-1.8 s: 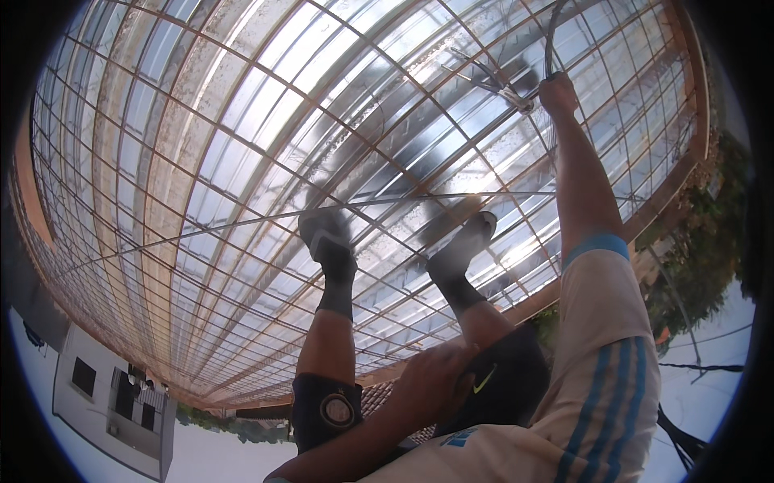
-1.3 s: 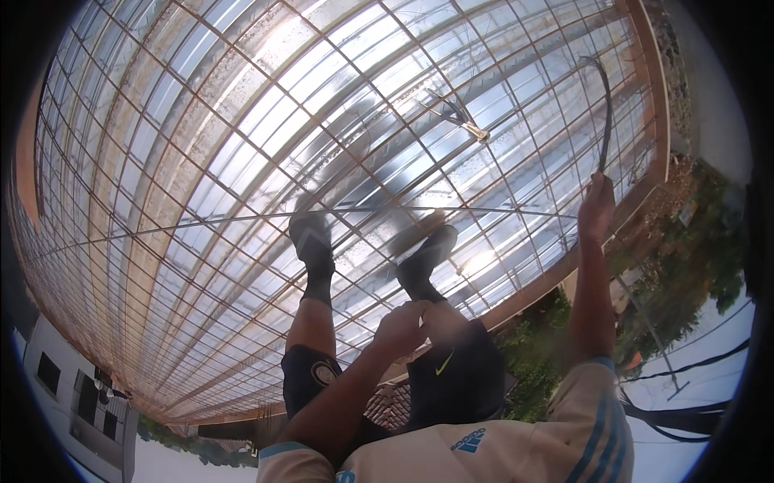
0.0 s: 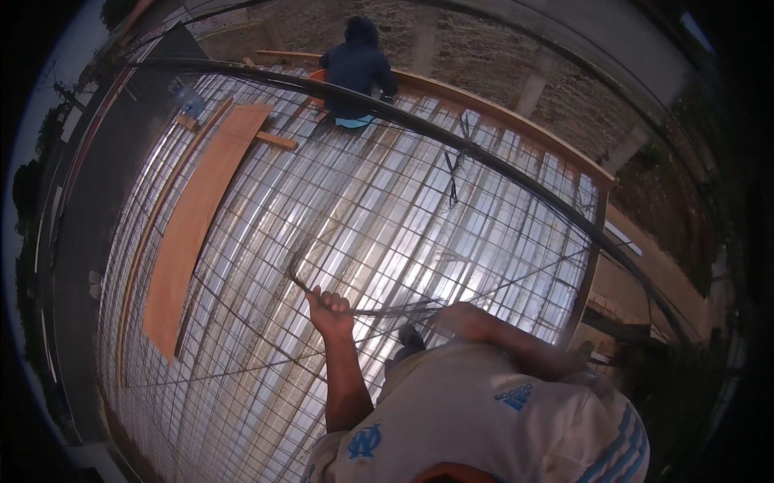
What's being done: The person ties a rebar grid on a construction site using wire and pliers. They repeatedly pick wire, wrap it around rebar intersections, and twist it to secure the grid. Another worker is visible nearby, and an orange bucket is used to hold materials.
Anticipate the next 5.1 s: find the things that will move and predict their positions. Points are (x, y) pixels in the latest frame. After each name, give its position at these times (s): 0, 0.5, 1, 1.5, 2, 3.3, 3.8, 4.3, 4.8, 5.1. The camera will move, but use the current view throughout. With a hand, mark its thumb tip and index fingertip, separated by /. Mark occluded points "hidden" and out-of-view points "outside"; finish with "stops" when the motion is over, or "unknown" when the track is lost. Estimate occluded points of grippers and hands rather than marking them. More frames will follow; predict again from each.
bundle of tie wire: (333, 310) (318, 305) (325, 308) (324, 355) (306, 397) (311, 428) (322, 381) (283, 308) (256, 285) (272, 240)
single strand of tie wire: hidden hidden hidden hidden hidden hidden hidden hidden (338, 255) (382, 246)
left hand: (305, 295)/(317, 289) (283, 290)/(296, 285) (284, 295)/(297, 289) (283, 364)/(294, 358) (264, 411)/(274, 406) (310, 429)/(317, 421) (325, 383)/(331, 382) (277, 308)/(285, 307) (265, 296)/(272, 298) (280, 246)/(279, 251)
right hand: (439, 323)/(431, 321) (432, 325)/(428, 325) (444, 329)/(435, 330) (518, 321)/(511, 325) (564, 302)/(559, 305) (554, 323)/(552, 325) (493, 286)/(490, 291) (362, 240)/(366, 245) (339, 231)/(341, 237) (393, 230)/(390, 232)

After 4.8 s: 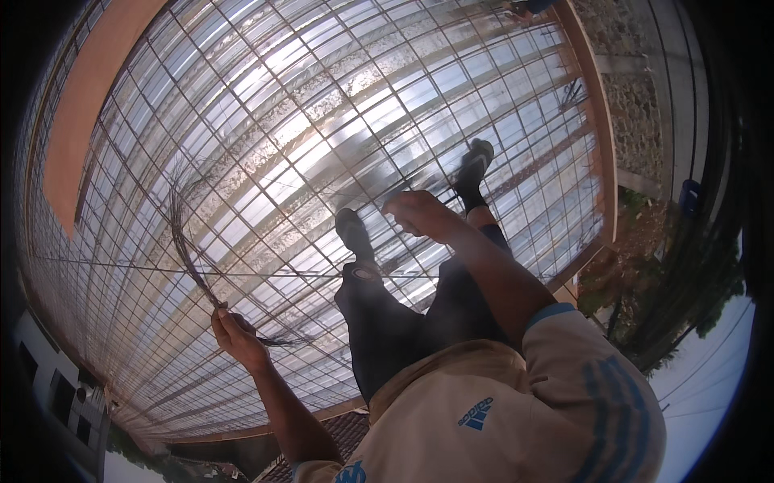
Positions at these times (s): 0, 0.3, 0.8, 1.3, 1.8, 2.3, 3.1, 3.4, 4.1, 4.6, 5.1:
bundle of tie wire: (197, 278) (260, 134) (484, 67) stops
single strand of tie wire: (373, 260) (421, 220) (463, 173) (502, 129) (526, 85) (573, 116) (604, 132) (608, 149) (628, 178) stops
left hand: (219, 310)/(230, 304) (247, 171)/(242, 169) (487, 140)/(484, 138) (501, 130)/(495, 132) (533, 80)/(528, 81) (578, 115)/(573, 116) (604, 129)/(598, 133) (610, 145)/(605, 147) (629, 178)/(626, 177) (626, 176)/(624, 178) (626, 172)/(623, 171)
right hand: (391, 209)/(386, 215) (447, 204)/(442, 202) (496, 187)/(492, 189) (516, 140)/(509, 137) (527, 102)/(523, 95) (575, 122)/(572, 125) (612, 141)/(606, 132) (612, 152)/(607, 149) (628, 181)/(626, 180) (625, 183)/(621, 183) (625, 186)/(621, 187)

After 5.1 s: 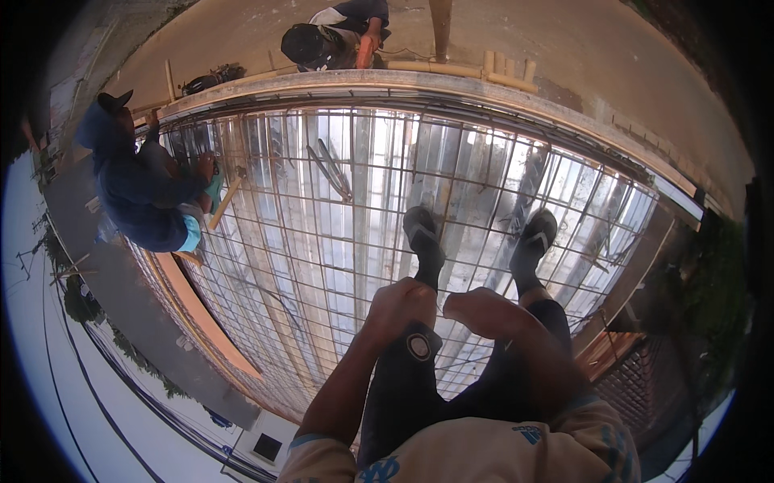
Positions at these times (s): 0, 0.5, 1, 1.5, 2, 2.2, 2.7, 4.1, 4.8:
single strand of tie wire: (440, 308) (482, 199) (496, 166) (472, 151) (522, 98) (525, 95) (527, 100) (536, 110) (533, 114)
left hand: (423, 292)/(419, 293) (478, 202)/(472, 205) (484, 156)/(475, 160) (450, 152)/(448, 156) (504, 107)/(507, 101) (511, 115)/(514, 101) (516, 115)/(519, 102) (531, 126)/(532, 121) (529, 123)/(531, 124)
right hand: (452, 313)/(450, 314) (490, 204)/(489, 202) (511, 182)/(517, 182) (497, 156)/(499, 157) (538, 98)/(544, 97) (536, 93)/(541, 91) (542, 113)/(544, 112) (546, 105)/(547, 103) (537, 111)/(535, 115)

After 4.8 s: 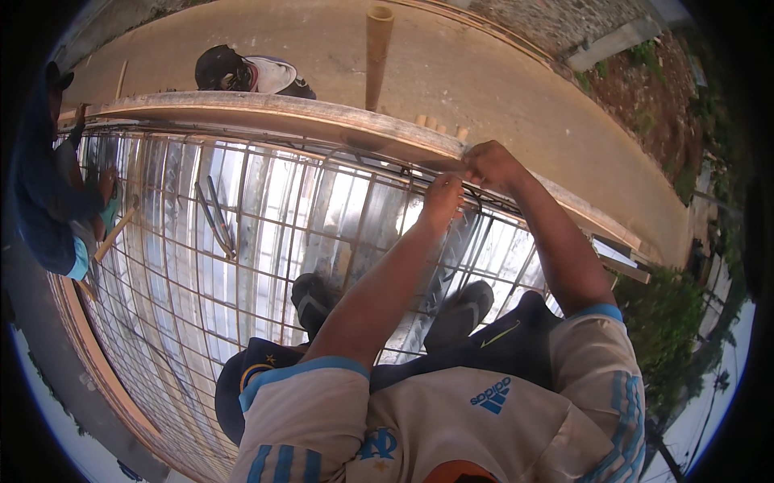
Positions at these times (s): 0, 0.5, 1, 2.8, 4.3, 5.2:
single strand of tie wire: (464, 167) (457, 154) (452, 166) (452, 178) (419, 249) (412, 253)
left hand: (458, 177)/(460, 180) (447, 167)/(448, 169) (450, 164)/(457, 165) (456, 194)/(460, 199) (426, 230)/(416, 229) (425, 228)/(415, 232)
right hand: (470, 162)/(467, 168) (467, 155)/(466, 159) (456, 180)/(468, 171) (452, 159)/(450, 166) (419, 271)/(413, 278) (404, 275)/(399, 287)

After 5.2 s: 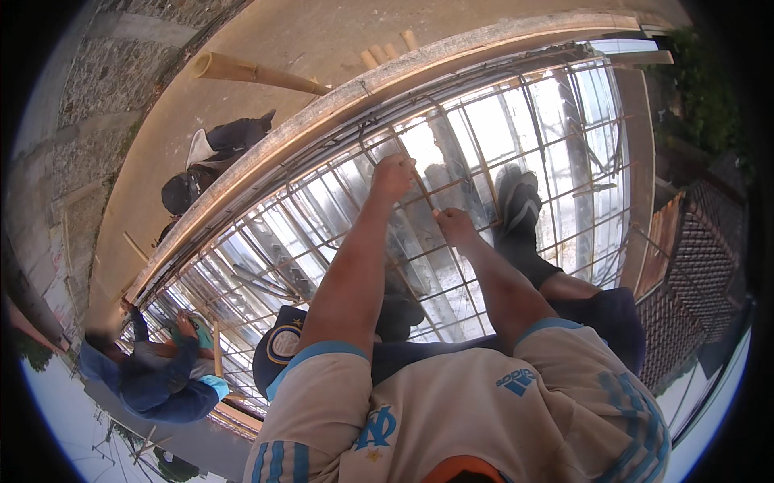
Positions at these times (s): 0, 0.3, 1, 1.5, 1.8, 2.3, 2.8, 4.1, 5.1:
single strand of tie wire: (424, 190) (423, 193) (429, 164) (409, 143) hidden hidden hidden hidden hidden
left hand: (414, 162)/(410, 172) (412, 168)/(408, 172) (429, 190)/(429, 191) (428, 172)/(420, 170) (248, 166)/(281, 132) (291, 443)/(305, 439) (288, 417)/(287, 393) (129, 331)/(120, 334) (260, 226)/(262, 229)
right hand: (434, 212)/(439, 224) (431, 214)/(435, 225) (440, 204)/(446, 212) (445, 183)/(458, 182) (451, 147)/(459, 131) (448, 176)/(458, 152) (451, 154)/(460, 134) (440, 141)/(452, 119) (249, 379)/(249, 367)

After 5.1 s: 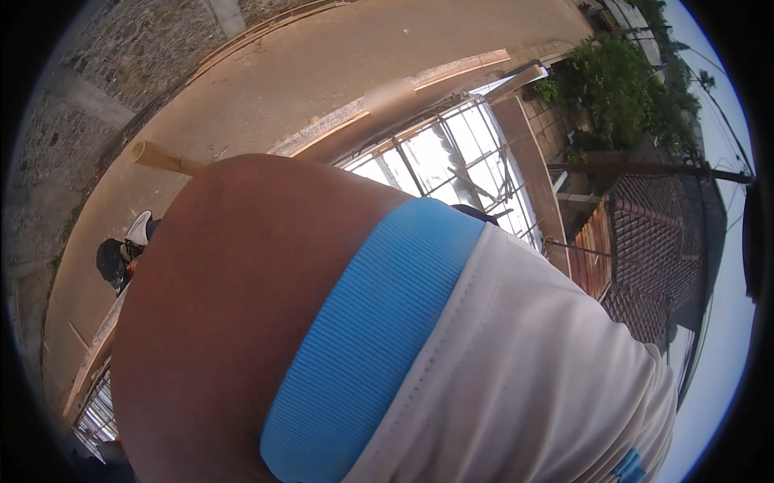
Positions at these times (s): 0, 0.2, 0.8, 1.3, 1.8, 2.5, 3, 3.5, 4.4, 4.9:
left hand: (187, 303)/(189, 306) (185, 307)/(188, 309) (191, 307)/(193, 308) (197, 298)/(198, 302) (192, 306)/(195, 306) (219, 305)/(219, 302) (224, 291)/(225, 293) (221, 319)/(224, 317) (309, 226)/(313, 232) (304, 242)/(314, 243)
right hand: (171, 410)/(170, 399) (146, 430)/(143, 417) (276, 169)/(257, 144) (277, 170)/(269, 153) (278, 167)/(274, 148) (286, 155)/(287, 142) (299, 145)/(297, 126) (281, 167)/(286, 144) (272, 184)/(273, 158) (273, 182)/(276, 160)

